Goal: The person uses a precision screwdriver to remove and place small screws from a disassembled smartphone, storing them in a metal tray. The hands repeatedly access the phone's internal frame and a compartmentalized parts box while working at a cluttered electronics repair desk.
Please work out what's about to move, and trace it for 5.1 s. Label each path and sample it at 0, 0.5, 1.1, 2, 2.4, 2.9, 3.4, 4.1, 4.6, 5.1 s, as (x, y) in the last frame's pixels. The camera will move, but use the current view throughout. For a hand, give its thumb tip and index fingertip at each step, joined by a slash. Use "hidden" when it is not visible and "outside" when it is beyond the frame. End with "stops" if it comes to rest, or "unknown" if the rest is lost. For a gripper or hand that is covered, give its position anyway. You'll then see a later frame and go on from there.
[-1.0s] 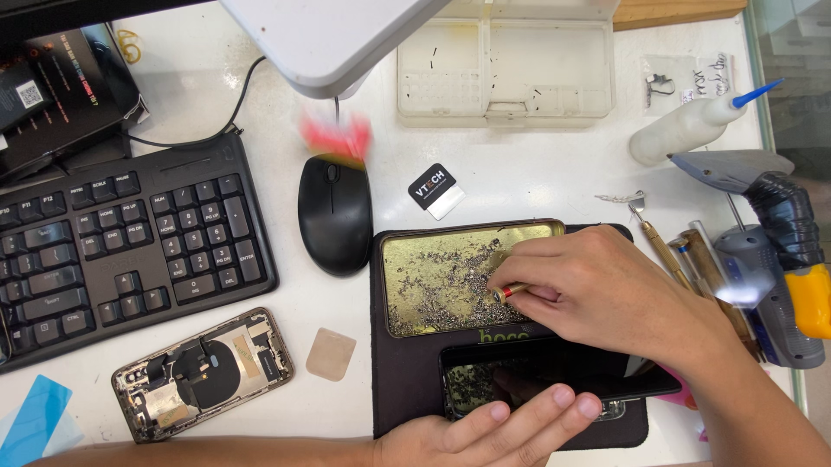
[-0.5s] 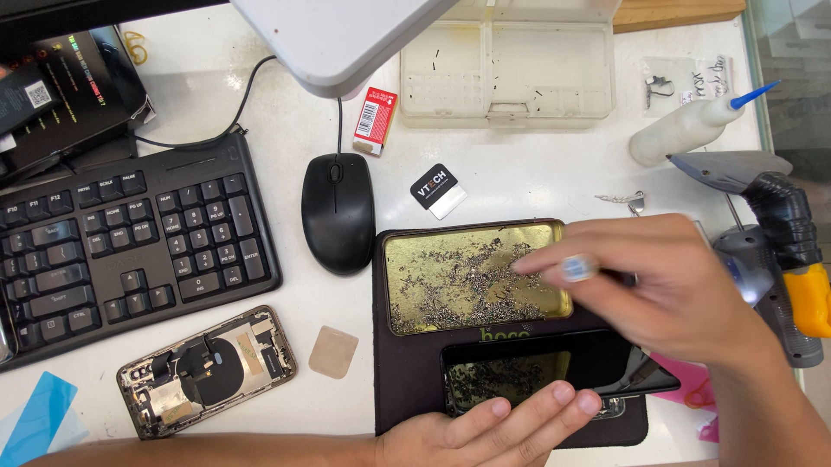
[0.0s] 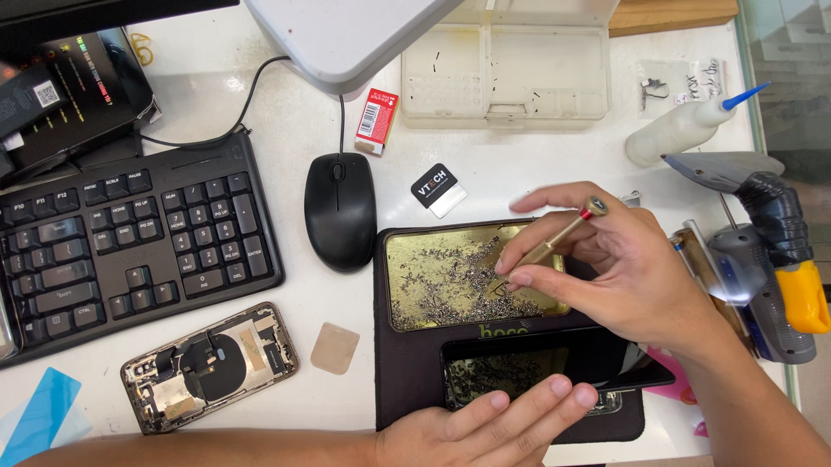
gold precision screwdriver with red cap: (551, 244) (530, 243) (539, 241) (693, 448) (647, 430) (648, 424) (635, 405) (633, 418) (636, 414) (639, 393)
opened smartphone with black screen: (553, 370) (553, 370) (553, 370) (561, 392) (561, 387) (561, 383) (563, 404) (542, 396) (534, 387) (537, 396)
left hand: (535, 441)/(568, 388) (535, 441)/(564, 387) (534, 441)/(564, 388) outside/(575, 420) (567, 455)/(568, 406) (557, 436)/(546, 412) (562, 449)/(552, 419) (405, 394)/(411, 361) (379, 417)/(401, 381) outside/(576, 435)
right hand: (525, 275)/(519, 211) (508, 280)/(510, 200) (516, 274)/(522, 193) (671, 442)/(765, 379) (625, 429)/(695, 371) (623, 419)/(696, 367) (623, 386)/(633, 359) (605, 380)/(611, 353) (614, 374)/(609, 341) (617, 353)/(616, 323)

